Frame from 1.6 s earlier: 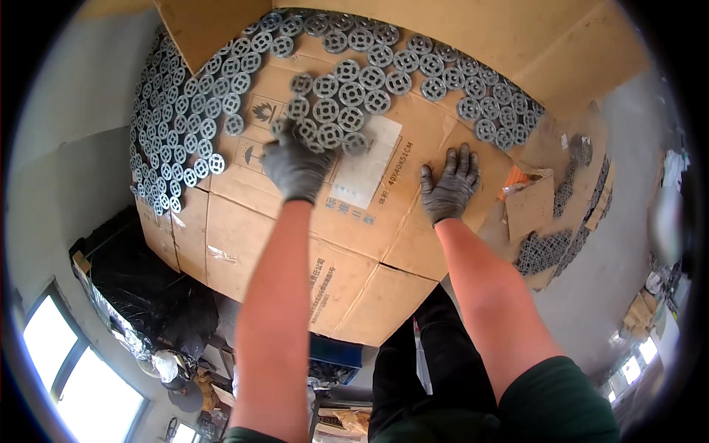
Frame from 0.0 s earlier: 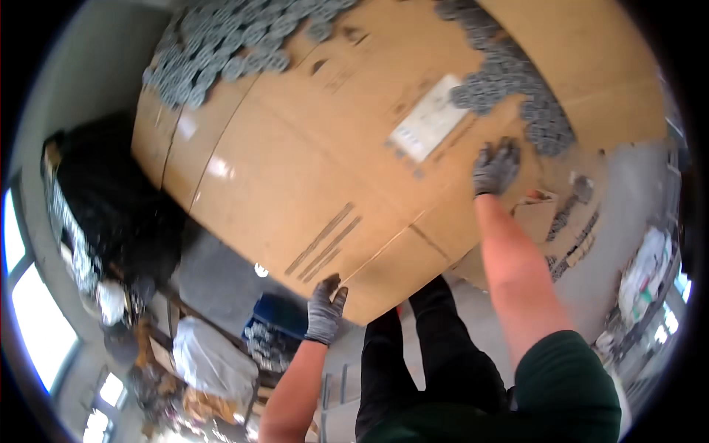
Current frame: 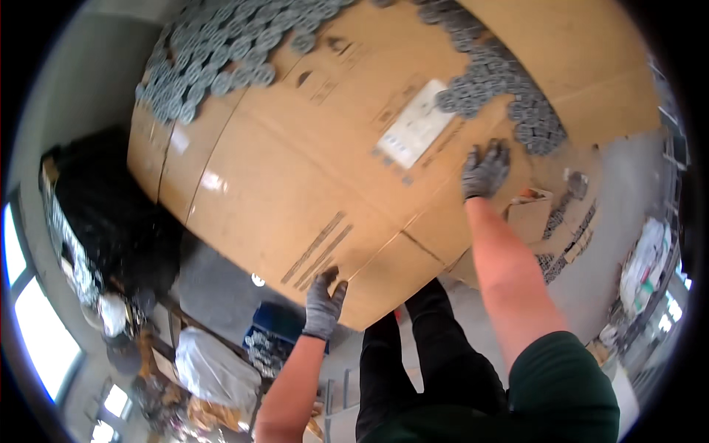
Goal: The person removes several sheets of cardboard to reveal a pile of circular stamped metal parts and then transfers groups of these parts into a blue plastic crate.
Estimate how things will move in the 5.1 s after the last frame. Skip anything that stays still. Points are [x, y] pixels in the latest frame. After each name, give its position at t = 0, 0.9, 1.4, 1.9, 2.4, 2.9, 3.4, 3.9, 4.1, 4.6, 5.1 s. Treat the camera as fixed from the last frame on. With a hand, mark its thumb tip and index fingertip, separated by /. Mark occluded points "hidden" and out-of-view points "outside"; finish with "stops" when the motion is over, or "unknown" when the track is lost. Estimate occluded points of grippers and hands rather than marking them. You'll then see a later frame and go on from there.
small cluster of stamped metal discs: hidden [494, 90] [345, 166] [309, 202] [311, 203] [313, 200] [322, 200] [326, 198] [337, 245] [329, 368] hidden
left hand: [343, 283]/[334, 270] [486, 109]/[484, 69] [345, 187]/[335, 149] [327, 212]/[291, 189] [326, 213]/[292, 192] [328, 214]/[295, 190] [333, 213]/[300, 193] [336, 227]/[311, 212] [349, 268]/[329, 258] [316, 374]/[323, 368] [323, 304]/[321, 302]
right hand: [474, 148]/[495, 142] [472, 155]/[489, 146] [476, 152]/[496, 144] [477, 68]/[492, 39] [486, 71]/[492, 44] [493, 66]/[498, 43] [464, 85]/[486, 66] [391, 109]/[418, 89] [399, 101]/[427, 79] [400, 97]/[429, 78] [395, 113]/[423, 93]

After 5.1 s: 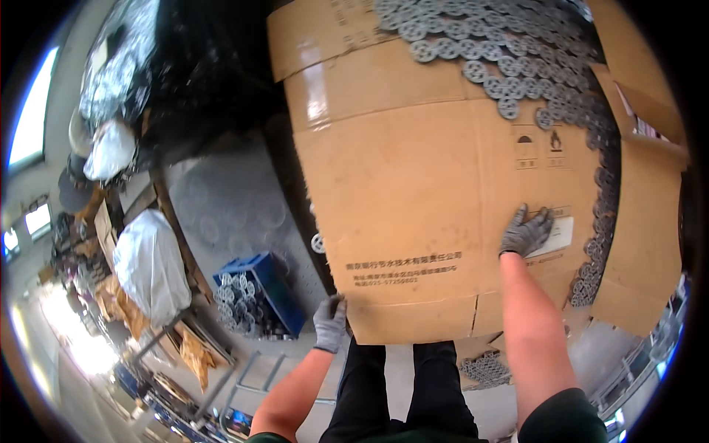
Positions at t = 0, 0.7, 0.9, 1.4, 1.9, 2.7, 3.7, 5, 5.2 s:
handful of stamped metal discs: hidden [392, 22] [389, 22] [383, 17] [396, 35] [404, 42] [387, 36] [441, 77] [440, 77]
left hand: [342, 302]/[340, 299] [405, 24]/outside [406, 31]/outside [396, 5]/outside [421, 46]/[385, 10] [427, 48]/[397, 19] [404, 39]/[380, 13] [454, 91]/[425, 70] [449, 99]/[421, 83]

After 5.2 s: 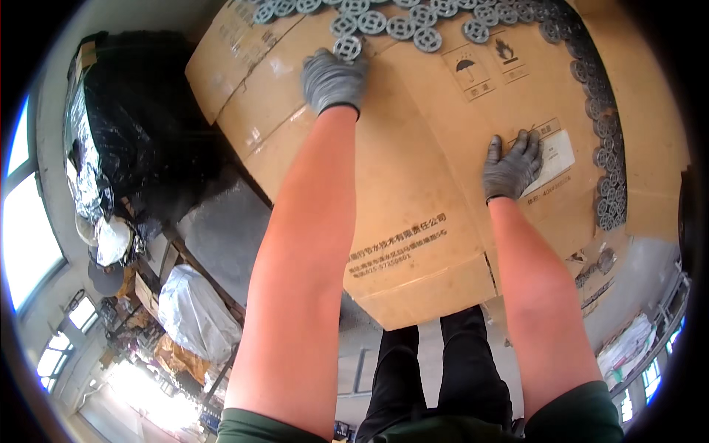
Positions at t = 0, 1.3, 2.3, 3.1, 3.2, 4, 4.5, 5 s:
handful of stamped metal discs: [347, 50] [293, 329] hidden hidden hidden hidden hidden hidden
wide cluster of stamped metal discs: [610, 203] [610, 203] [610, 203] [610, 203] [610, 203] [603, 200] [602, 194] [585, 214]
left hand: [366, 65]/[333, 65] [286, 322]/[292, 323] [400, 228]/[394, 177] [408, 216]/[383, 141] [405, 216]/[380, 142] [581, 220]/[597, 172] [601, 217]/[605, 184] [589, 227]/[590, 197]
right hand: [495, 138]/[526, 131] [512, 127]/[539, 122] [500, 180]/[518, 163] [600, 210]/[600, 217] [600, 210]/[601, 220] [597, 207]/[604, 208] [602, 207]/[609, 214] [582, 229]/[580, 231]

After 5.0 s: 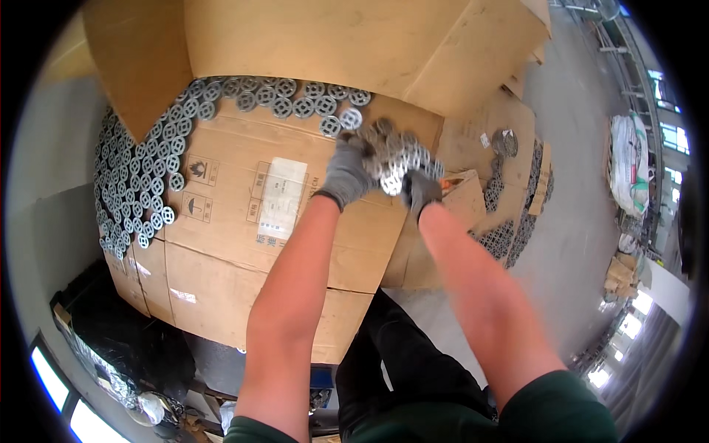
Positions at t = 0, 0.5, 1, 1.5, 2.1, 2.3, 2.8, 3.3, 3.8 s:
wide cluster of stamped metal discs: [393, 157] [342, 306] [333, 409] [280, 419] stops
left hand: [388, 175]/[369, 149] [320, 322]/[316, 312] [347, 426]/[342, 417] [369, 406]/[370, 404] [383, 394]/[386, 390] [395, 405]/[397, 411] [398, 422]/[402, 427] [421, 422]/[424, 424] [346, 432]/[348, 434]
right hand: [411, 167]/[411, 171] [361, 293]/[375, 283] [338, 389]/[337, 370] [311, 414]/[309, 403] [458, 280]/[456, 258] [445, 303]/[441, 288] [399, 326]/[391, 315] [418, 347]/[411, 331] [496, 167]/[497, 162]

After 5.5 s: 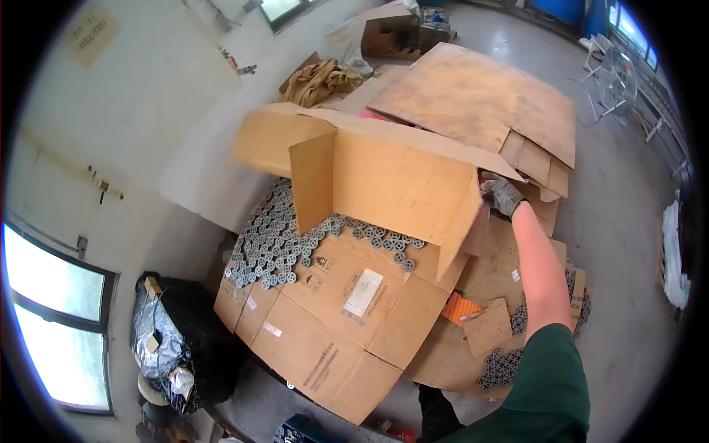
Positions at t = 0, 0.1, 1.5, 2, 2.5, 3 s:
large folded cardboard sheet with red panel: [377, 183] [366, 188] [366, 313] [360, 298] [345, 305] [339, 279]
left hand: [295, 411]/[296, 414] [291, 417]/[292, 419] outside [310, 362]/[301, 362] [271, 394]/[257, 380] [248, 395]/[250, 392]
right hand: [485, 183]/[480, 177] [471, 193]/[470, 183] [488, 370]/[493, 368] [501, 373]/[499, 375] [435, 404]/[431, 408] [403, 389]/[402, 393]

